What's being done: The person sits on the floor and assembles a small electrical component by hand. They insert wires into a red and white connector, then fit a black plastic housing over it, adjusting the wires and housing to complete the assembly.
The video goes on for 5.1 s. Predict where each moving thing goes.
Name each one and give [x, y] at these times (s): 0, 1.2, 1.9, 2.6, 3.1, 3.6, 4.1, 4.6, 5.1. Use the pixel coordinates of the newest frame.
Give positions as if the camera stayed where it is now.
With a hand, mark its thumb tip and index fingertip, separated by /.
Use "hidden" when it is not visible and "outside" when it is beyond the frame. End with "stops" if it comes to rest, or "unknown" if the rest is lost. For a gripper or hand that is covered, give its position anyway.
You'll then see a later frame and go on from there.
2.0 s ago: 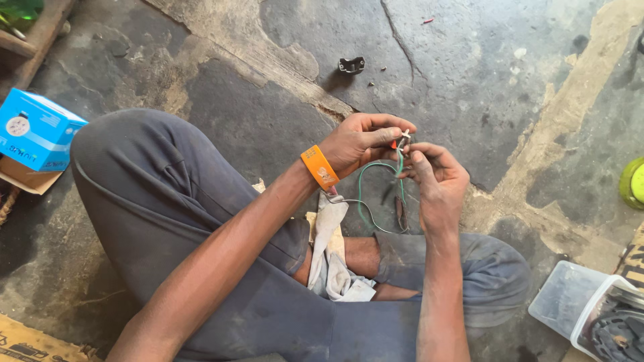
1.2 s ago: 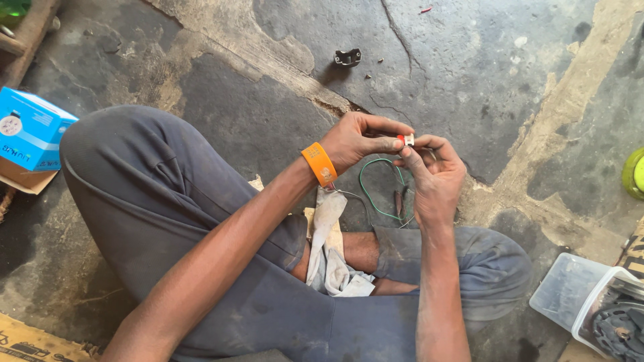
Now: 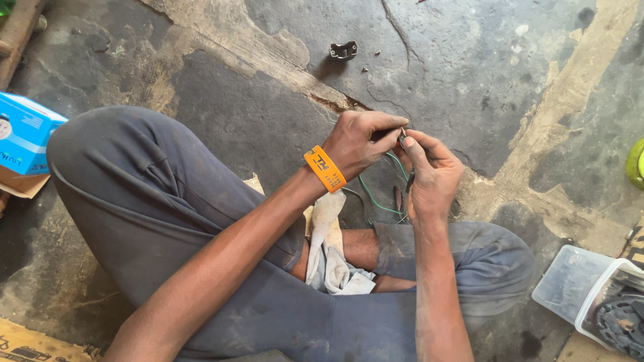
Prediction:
red and white connector with wires: [401, 137] [393, 146] [393, 152] [393, 156] [398, 157] [401, 159] [401, 152] stops
left hand: [397, 133]/[403, 121] [399, 153]/[401, 134] [395, 159]/[400, 141] [396, 164]/[395, 146] [398, 165]/[406, 145] [400, 168]/[403, 149] [406, 161]/[401, 144] [406, 155]/[405, 140] [403, 150]/[405, 144]
right hand: [410, 142]/[409, 134] [404, 150]/[401, 141] [405, 150]/[401, 146] [404, 156]/[402, 151] [416, 155]/[411, 151] [436, 146]/[430, 141] [416, 154]/[410, 136] [411, 159]/[413, 138] [411, 159]/[414, 141]

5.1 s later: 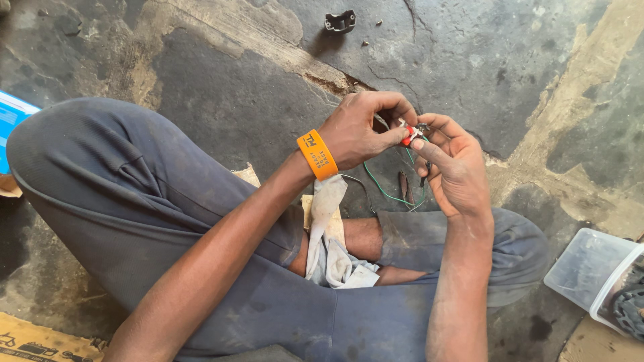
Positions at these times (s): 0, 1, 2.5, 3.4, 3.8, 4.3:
red and white connector with wires: [411, 134] [409, 137] [396, 129] stops
left hand: [407, 131]/[410, 125] [404, 134]/[374, 125] [399, 125]/[387, 119] [398, 129]/[406, 121] stops
right hand: [416, 141]/[420, 120] [428, 145]/[425, 129] [392, 148]/[402, 117] [388, 150]/[401, 131] [396, 148]/[401, 136] [393, 146]/[398, 133]

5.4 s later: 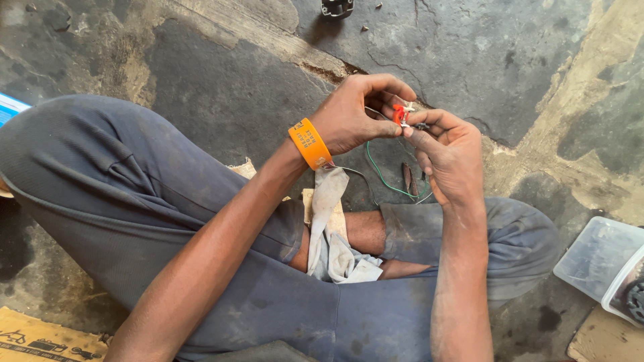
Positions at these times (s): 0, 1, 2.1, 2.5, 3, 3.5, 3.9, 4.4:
left hand: [403, 134]/[411, 103] [396, 107]/[400, 98] [396, 114]/[397, 115] [396, 116]/[395, 117] [397, 117]/[397, 117] [392, 114]/[394, 112] stops
right hand: [407, 133]/[409, 120] [415, 126]/[431, 119] [395, 137]/[420, 103] [395, 138]/[422, 108] [397, 137]/[424, 109] [423, 118]/[430, 106] stops

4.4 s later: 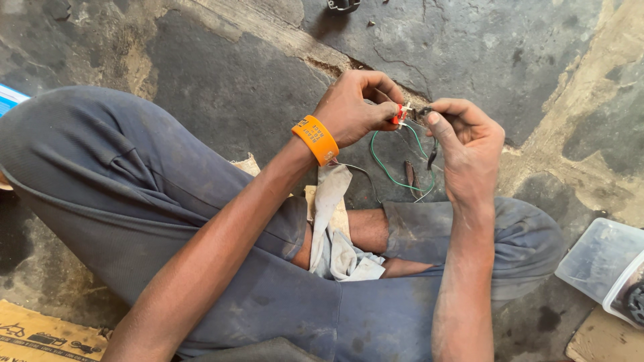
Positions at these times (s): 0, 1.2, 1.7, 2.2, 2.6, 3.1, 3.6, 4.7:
left hand: [396, 110]/[399, 107] [399, 116]/[402, 110] [402, 118]/[404, 114] [404, 118]/[405, 114] [402, 119]/[403, 113] [402, 128]/[399, 113] [401, 123]/[400, 112] [407, 117]/[396, 106]
right hand: [430, 115]/[431, 104] [425, 122]/[425, 111] [424, 122]/[425, 112] [422, 121]/[422, 112] [421, 121]/[422, 114] [417, 121]/[420, 112] [415, 120]/[419, 112] [411, 116]/[419, 106]

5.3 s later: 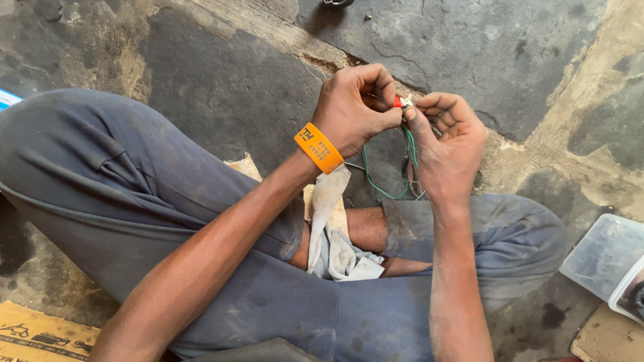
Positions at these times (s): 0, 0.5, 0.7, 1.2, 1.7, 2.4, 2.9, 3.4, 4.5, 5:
red and white connector with wires: [401, 104] [396, 103] [400, 100] [405, 100] [408, 111] [391, 115] [392, 115] [392, 116] [395, 115] [403, 102]
left hand: [402, 113]/[385, 107] [401, 111]/[368, 114] [405, 110]/[369, 113] [402, 109]/[379, 111] [397, 108]/[414, 95] [389, 99]/[395, 103] [389, 99]/[394, 100] [389, 99]/[392, 100] [391, 100]/[394, 99] [400, 107]/[394, 94]
right hand: [409, 112]/[420, 101] [401, 112]/[410, 104] [407, 108]/[416, 100] [412, 109]/[420, 89] [416, 125]/[425, 96] [396, 125]/[397, 100] [396, 122]/[396, 97] [395, 121]/[396, 96] [400, 118]/[400, 96] [405, 111]/[405, 92]

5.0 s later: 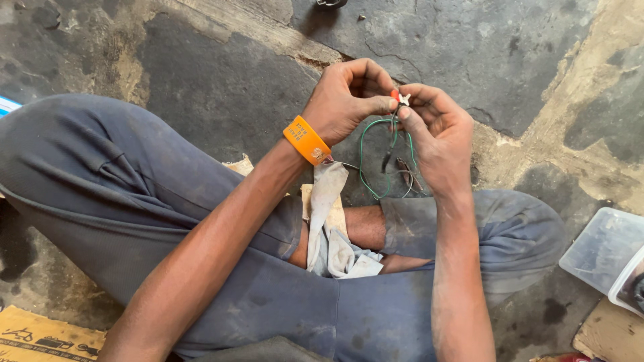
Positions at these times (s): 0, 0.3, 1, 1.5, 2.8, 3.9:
red and white connector with wires: [399, 101] [407, 94] [400, 98] [386, 122] [374, 126] [374, 122]
left hand: [396, 106]/[391, 93] [397, 103]/[401, 84] [399, 106]/[404, 88] [383, 126]/[381, 113] [379, 138]/[379, 116] [370, 125]/[378, 111]
right hand: [402, 110]/[401, 90] [414, 101]/[411, 85] [411, 104]/[404, 83] [386, 137]/[393, 105] [381, 138]/[386, 122] [376, 138]/[388, 120]

